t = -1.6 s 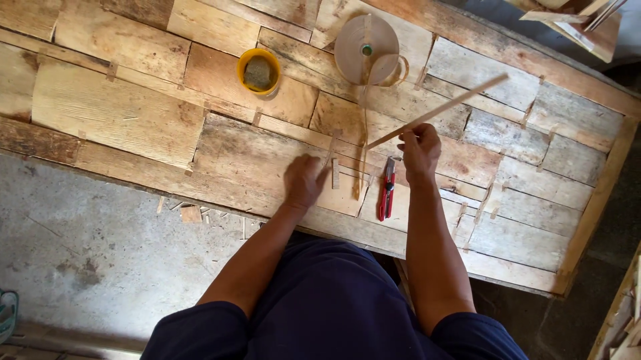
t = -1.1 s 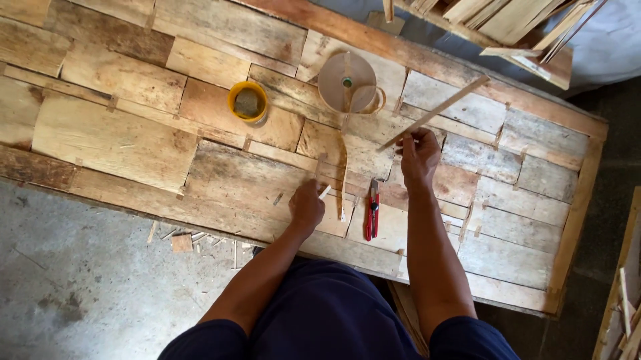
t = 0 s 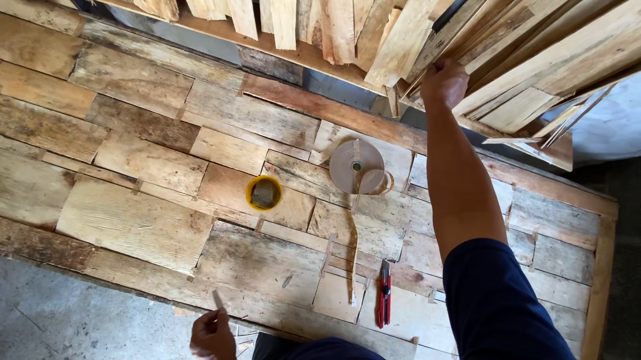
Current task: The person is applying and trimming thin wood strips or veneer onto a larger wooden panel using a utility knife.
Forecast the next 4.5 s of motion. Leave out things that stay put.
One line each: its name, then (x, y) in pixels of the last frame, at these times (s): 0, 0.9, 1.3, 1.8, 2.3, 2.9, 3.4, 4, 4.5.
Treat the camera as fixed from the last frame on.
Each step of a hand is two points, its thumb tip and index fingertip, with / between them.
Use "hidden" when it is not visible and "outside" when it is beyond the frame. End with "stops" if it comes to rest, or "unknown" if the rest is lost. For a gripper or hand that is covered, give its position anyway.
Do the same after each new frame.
red utility knife: (384, 294) (384, 294) (394, 277) (394, 287) (416, 289) (406, 275) (401, 271) (391, 264) (385, 263)
strip of perforated brown paper tape: (354, 250) (354, 250) (361, 250) (346, 249) (358, 263) (356, 272) (347, 273) (369, 244) (362, 241)
left hand: (224, 309)/(218, 312) (201, 287)/(197, 290) (363, 215)/(358, 212) (360, 210)/(360, 207) (374, 244)/(378, 222) (378, 255)/(385, 239) (373, 256)/(384, 241) (376, 257)/(386, 242) (371, 252)/(379, 235)
right hand: (433, 66)/(435, 67) (409, 263)/(418, 259) (389, 291)/(402, 289) (390, 300)/(399, 295) (412, 299)/(414, 292) (411, 290)/(412, 272) (408, 281)/(406, 266) (404, 274)/(397, 262) (401, 274)/(393, 262)

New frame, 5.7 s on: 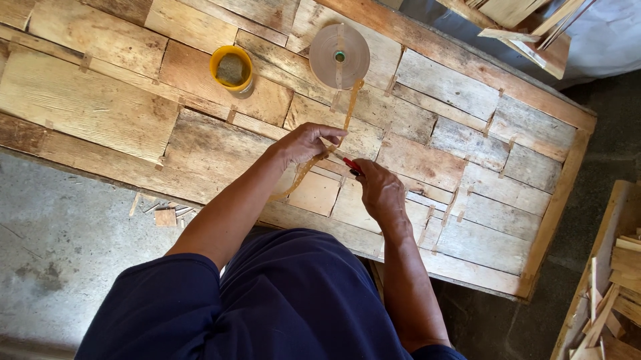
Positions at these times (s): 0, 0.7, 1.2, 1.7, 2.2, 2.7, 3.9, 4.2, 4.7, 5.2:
red utility knife: (352, 165) (369, 169) (362, 165) (370, 171) (383, 161) (373, 159) (363, 155) (370, 152) (356, 148) (332, 162)
yellow cup with sponge: (231, 69) (231, 69) (231, 69) (231, 69) (231, 69) (231, 69) (231, 69) (231, 69) (231, 69) (208, 71)
strip of perforated brown paper tape: (306, 168) (317, 171) (317, 168) (324, 176) (336, 165) (332, 162) (323, 165) (306, 163) (305, 148) (266, 142)
left hand: (330, 153)/(347, 135) (331, 152)/(349, 140) (332, 154)/(348, 139) (344, 163)/(356, 159) (346, 149)/(359, 136) (343, 151)/(359, 142) (334, 146)/(351, 128) (307, 131)/(312, 110) (301, 136)/(298, 132) (211, 102)/(199, 88)
right hand: (359, 172)/(357, 162) (375, 178)/(373, 166) (367, 175)/(367, 162) (372, 182)/(369, 164) (389, 172)/(389, 159) (380, 170)/(380, 155) (372, 165)/(370, 158) (370, 164)/(373, 155) (345, 151)/(352, 140) (267, 136)/(270, 132)

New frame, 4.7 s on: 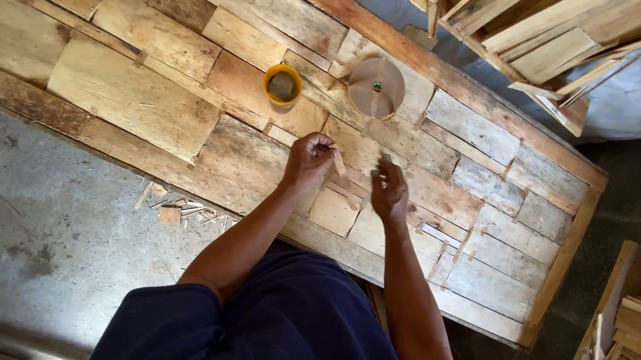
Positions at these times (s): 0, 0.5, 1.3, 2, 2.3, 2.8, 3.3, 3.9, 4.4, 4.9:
red utility knife: (384, 170) (373, 180) stops
yellow cup with sponge: (282, 85) (272, 80) (255, 80) stops
strip of perforated brown paper tape: (339, 162) (307, 151) (249, 68) (251, 73) (264, 94) (225, 28) (245, 68) (265, 91) (215, 47) (260, 84)
left hand: (337, 151)/(335, 147) (264, 107)/(254, 92) (265, 86)/(229, 81) (273, 87)/(235, 84) (271, 85)/(236, 85) (234, 78)/(243, 81) (273, 86)/(242, 85) (269, 84)/(240, 86) (212, 62)/(243, 76) (250, 78)/(249, 72)
right hand: (374, 171)/(382, 162) (309, 146)/(312, 143) (271, 92)/(283, 92) (280, 100)/(292, 99) (288, 111)/(297, 109) (257, 57)/(266, 51) (271, 90)/(282, 84) (288, 108)/(299, 102) (258, 71)/(264, 57) (290, 90)/(294, 76)

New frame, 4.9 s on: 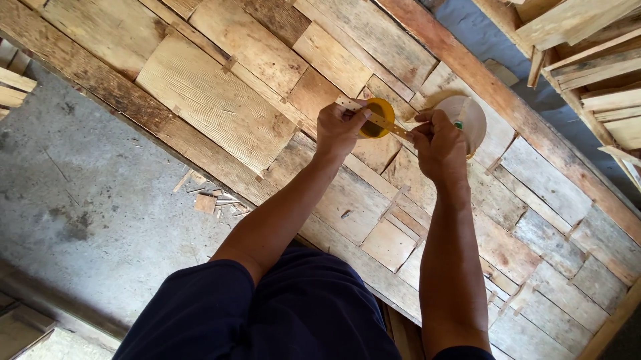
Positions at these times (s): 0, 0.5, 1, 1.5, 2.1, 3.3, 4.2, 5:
red utility knife: (456, 227) (456, 227) (456, 227) (456, 227) (456, 227) (456, 227) (475, 223) (463, 359)
strip of perforated brown paper tape: (379, 120) (362, 113) (350, 102) (340, 77) (369, 113) (218, 70) (385, 213) (402, 216)
left hand: (369, 111)/(367, 104) (359, 108)/(351, 100) (343, 91)/(330, 84) (349, 73)/(335, 68) (354, 101)/(343, 97) (242, 67)/(236, 65) (399, 220)/(394, 214) (414, 223)/(408, 222)
right hand: (411, 133)/(418, 120) (359, 150)/(375, 112) (355, 148)/(373, 111) (343, 142)/(398, 96) (399, 142)/(442, 100) (381, 169)/(403, 139) (459, 225)/(469, 221) (453, 348)/outside

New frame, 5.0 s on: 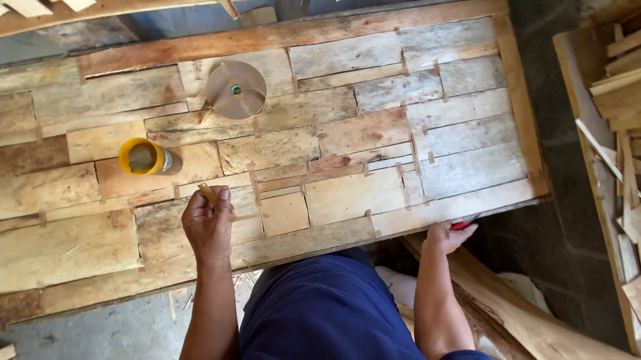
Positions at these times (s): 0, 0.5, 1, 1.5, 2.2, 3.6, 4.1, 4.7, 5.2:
red utility knife: (461, 225) (443, 234) (370, 195) (376, 172) (414, 167) (364, 76) stops
strip of perforated brown paper tape: (210, 196) (188, 215) (272, 203) (344, 198) (384, 189) (362, 98) (369, 117) (372, 130) (373, 134)
left hand: (227, 190)/(225, 194) (198, 211)/(202, 211) (271, 208)/(279, 209) (329, 193)/(343, 193) (366, 161)/(373, 164) (357, 100)/(359, 104) (361, 98)/(361, 102) stops
right hand: (451, 224)/(478, 224) (436, 229)/(448, 232) (349, 188)/(358, 188) (354, 181)/(356, 171) (396, 174)/(405, 166) (361, 81)/(365, 72) (361, 81)/(365, 73) (363, 82)/(365, 73) (362, 87)/(370, 73)

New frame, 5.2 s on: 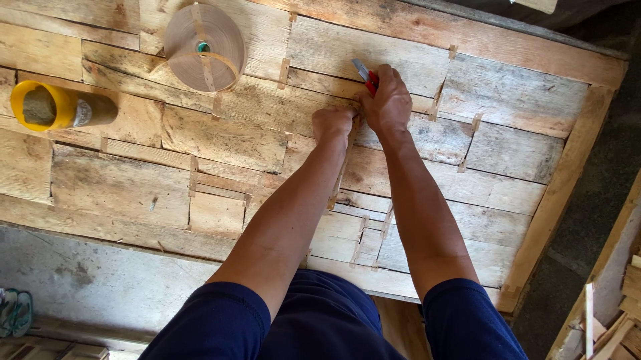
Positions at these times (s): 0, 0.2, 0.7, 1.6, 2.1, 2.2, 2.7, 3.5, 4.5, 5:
red utility knife: (371, 81) (374, 79) (373, 85) (383, 116) (380, 113) (380, 113) (378, 109) (414, 139) (425, 170) (425, 170)
strip of perforated brown paper tape: (345, 160) (343, 160) (344, 160) (341, 161) (340, 164) (341, 164) (342, 162) (327, 162) (193, 240) (160, 261)
left hand: (356, 109)/(351, 116) (356, 109)/(349, 118) (353, 109)/(350, 120) (352, 111)/(353, 113) (353, 113)/(352, 115) (353, 112)/(351, 114) (352, 110)/(352, 111) (329, 109)/(329, 116) (133, 252)/(138, 251) (102, 276)/(107, 273)
right hand: (358, 95)/(376, 81) (354, 96)/(379, 77) (361, 97)/(377, 85) (381, 128)/(384, 111) (379, 117)/(377, 105) (377, 117)/(376, 106) (377, 113)/(372, 103) (412, 147)/(423, 129) (325, 125)/(352, 90) (343, 124)/(364, 96)

